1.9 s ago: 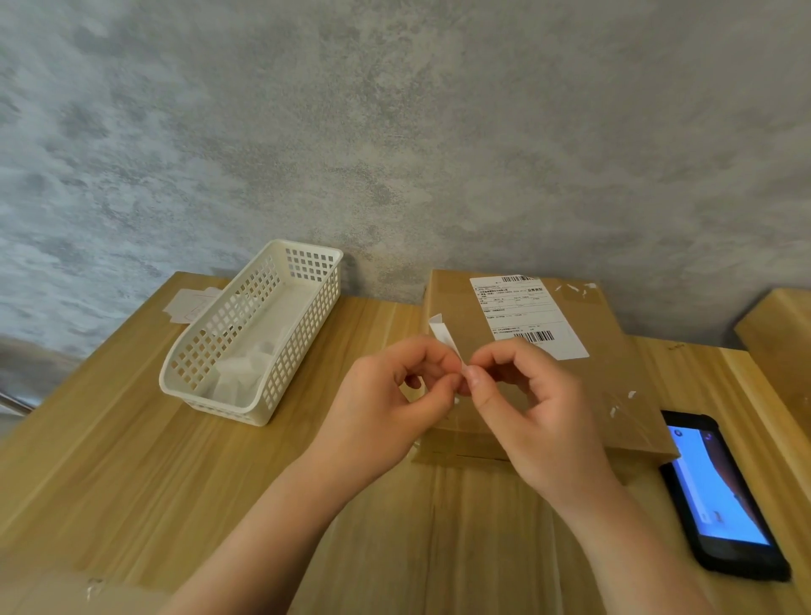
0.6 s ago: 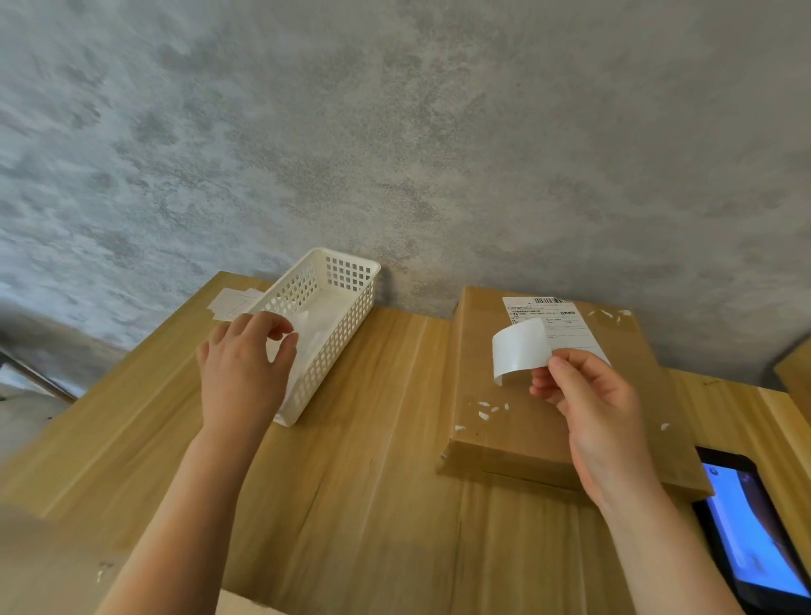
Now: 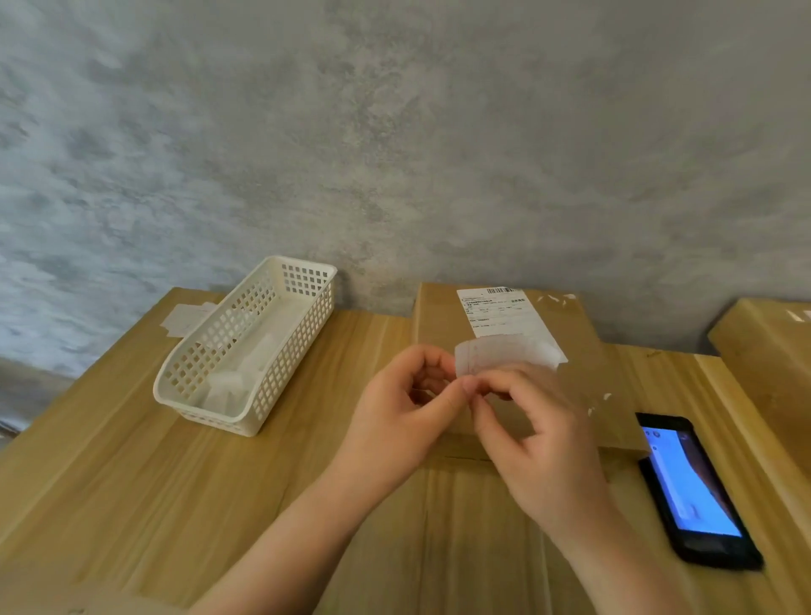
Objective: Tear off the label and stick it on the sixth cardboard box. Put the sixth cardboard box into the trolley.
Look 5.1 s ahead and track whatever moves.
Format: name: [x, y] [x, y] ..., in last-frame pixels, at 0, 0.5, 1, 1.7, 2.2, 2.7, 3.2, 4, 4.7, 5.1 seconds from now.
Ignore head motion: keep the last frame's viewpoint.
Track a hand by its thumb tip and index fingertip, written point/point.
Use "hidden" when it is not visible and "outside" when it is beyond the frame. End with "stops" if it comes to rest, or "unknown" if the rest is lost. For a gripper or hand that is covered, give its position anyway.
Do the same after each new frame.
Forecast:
cardboard box with slanted shipping label: [520, 368] [520, 368] [520, 368] [520, 368] [517, 372] [483, 364] outside outside outside outside
white sticker label with red stamp: [497, 354] [543, 386] [545, 411] [545, 413] [150, 484] stops
left hand: [474, 382]/[464, 376] [497, 377]/[487, 398] [513, 390]/[491, 398] [502, 437]/[514, 408] [401, 383]/[409, 366] [356, 376]/[366, 350] outside outside outside outside
right hand: [475, 393]/[466, 386] [571, 395]/[584, 426] [576, 417]/[603, 444] [575, 444]/[571, 400] [636, 411]/[617, 401] [617, 414]/[585, 387] [50, 408]/[34, 393] outside outside outside

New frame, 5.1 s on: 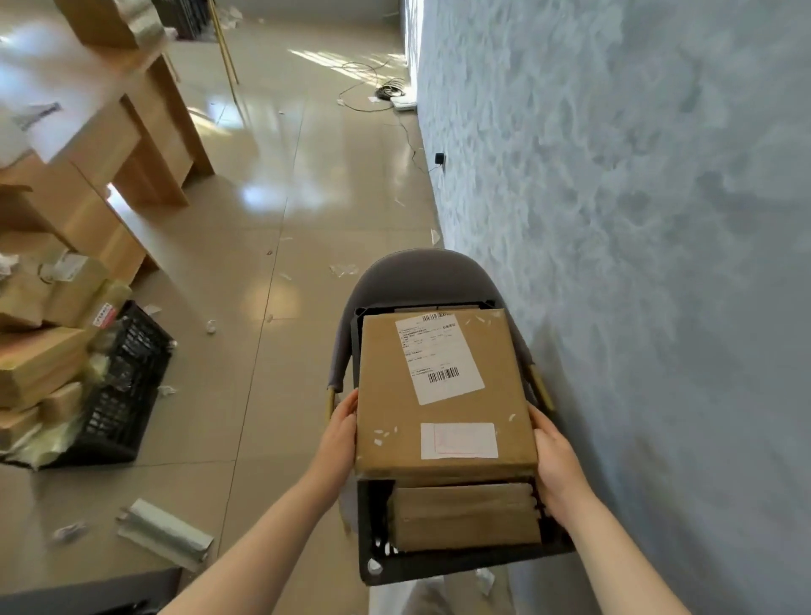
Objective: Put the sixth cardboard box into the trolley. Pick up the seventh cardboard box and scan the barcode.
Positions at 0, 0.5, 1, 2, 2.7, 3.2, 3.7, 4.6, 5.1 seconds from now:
cardboard box with slanted shipping label: [442, 391] [453, 321] [452, 323] outside hidden hidden hidden hidden hidden
left hand: [362, 412]/[371, 389] [383, 355]/[381, 343] [380, 368]/[377, 354] outside unknown
right hand: [519, 418]/[514, 398] [501, 356]/[504, 348] [531, 372]/[520, 359] unknown

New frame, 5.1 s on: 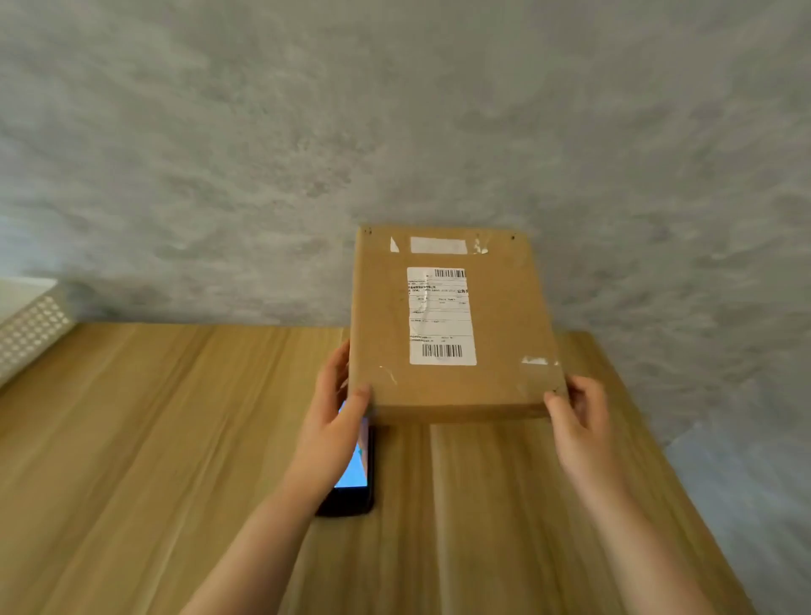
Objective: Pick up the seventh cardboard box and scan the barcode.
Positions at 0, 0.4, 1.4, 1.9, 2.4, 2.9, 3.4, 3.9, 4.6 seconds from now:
cardboard box with shipping label and white strip: [452, 323] [268, 328] [186, 359] [179, 365] stops
black handheld barcode scanner: [354, 463] [354, 463] [342, 439] [350, 418] [208, 400] [194, 352] [196, 344] [199, 350] [182, 356]
left hand: [362, 383]/[358, 340] [140, 394]/[146, 349] [48, 399]/[89, 369] [49, 399]/[79, 369] [51, 401]/[78, 373] [73, 402]/[88, 374] [67, 399]/[75, 374] [72, 398]/[76, 375] [73, 400]/[88, 372]
right hand: [548, 392]/[554, 378] [342, 385]/[352, 367] [291, 457]/[371, 423] [303, 446]/[366, 413] [151, 437]/[226, 389] [157, 373]/[221, 366] [166, 362]/[219, 359] [163, 364]/[222, 363] [148, 371]/[205, 364]

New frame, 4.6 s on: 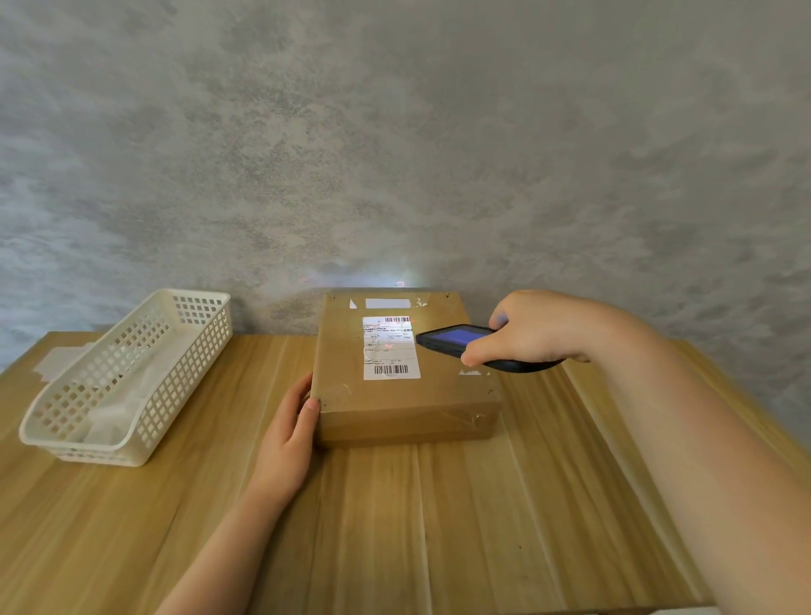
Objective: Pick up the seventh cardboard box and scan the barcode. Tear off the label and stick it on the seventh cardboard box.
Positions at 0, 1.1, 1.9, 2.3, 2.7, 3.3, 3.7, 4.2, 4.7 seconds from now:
black handheld barcode scanner: [479, 346] [497, 385] [501, 383] [505, 384] [536, 378] [554, 445] [557, 445] stops
left hand: [313, 397]/[320, 372] [312, 397]/[321, 373] [312, 398]/[319, 373] [311, 398]/[320, 374] [312, 398]/[319, 374] [313, 398]/[320, 375] [291, 397]/[302, 377] [164, 439]/[165, 409] [8, 398]/[26, 377]
right hand: [461, 358]/[511, 351] [478, 402]/[529, 385] [477, 395]/[530, 384] [479, 391]/[534, 395] [505, 380]/[564, 395] [530, 461]/[576, 446] [537, 444]/[574, 413] [342, 391]/[336, 369] [194, 423]/[209, 390]

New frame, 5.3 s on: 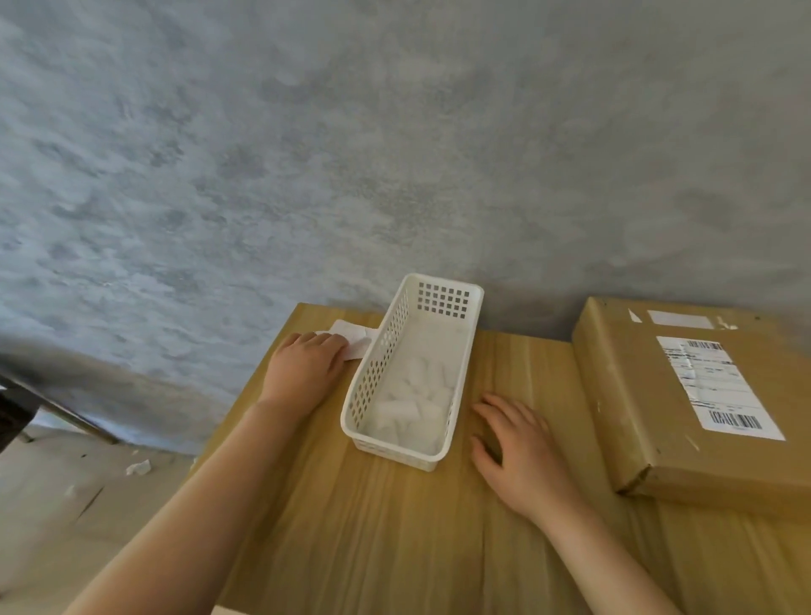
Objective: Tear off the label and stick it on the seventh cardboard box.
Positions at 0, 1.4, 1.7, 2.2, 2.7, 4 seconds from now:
white sticker label with red stamp: [347, 336] [760, 477] [775, 483] [753, 480] [764, 483] [736, 418]
left hand: [343, 348]/[341, 355] [661, 475]/[687, 486] [674, 454]/[694, 469] [660, 443]/[680, 460] [688, 457]/[695, 467] [763, 466]/[759, 468]
right hand: [474, 437]/[472, 403] [806, 501]/[796, 483] outside/[807, 475] [788, 479]/[778, 465] [794, 478]/[786, 463] [786, 473]/[772, 470]

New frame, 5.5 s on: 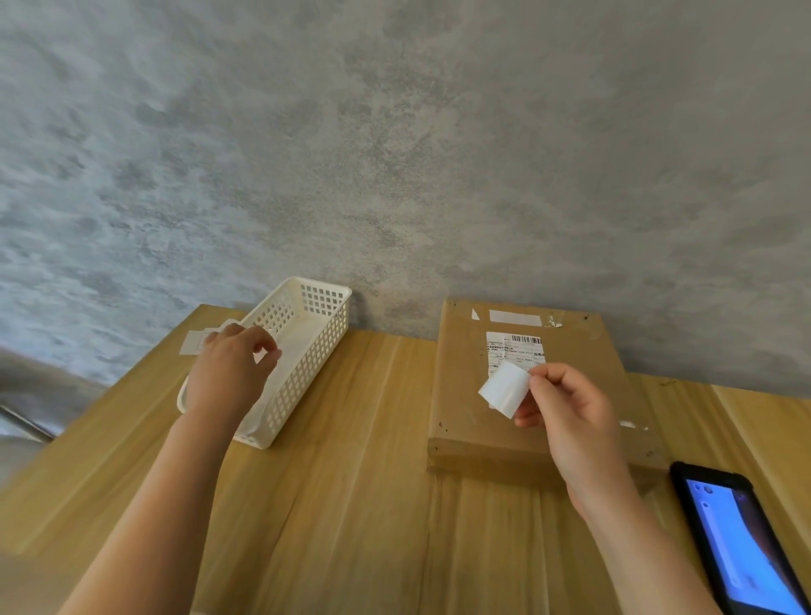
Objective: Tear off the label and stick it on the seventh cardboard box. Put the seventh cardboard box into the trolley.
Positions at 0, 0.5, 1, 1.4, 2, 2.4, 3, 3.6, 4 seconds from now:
white sticker label with red stamp: [504, 388] [511, 397] [521, 419] [514, 405] [594, 419] [600, 435] stops
left hand: [277, 351]/[273, 347] [436, 382]/[441, 379] [533, 458]/[513, 417] [511, 433]/[499, 414] [559, 398]/[553, 403] [566, 414]/[562, 393] [559, 432]/[568, 425] [436, 381]/[436, 360] [432, 396]/[442, 382]
right hand: [535, 381]/[524, 383] [539, 391]/[529, 397] [536, 425]/[527, 419] [549, 437]/[512, 427] [645, 422]/[644, 444] [641, 438]/[651, 455] [635, 447]/[623, 419] [667, 431]/[631, 427] [649, 457]/[631, 432]

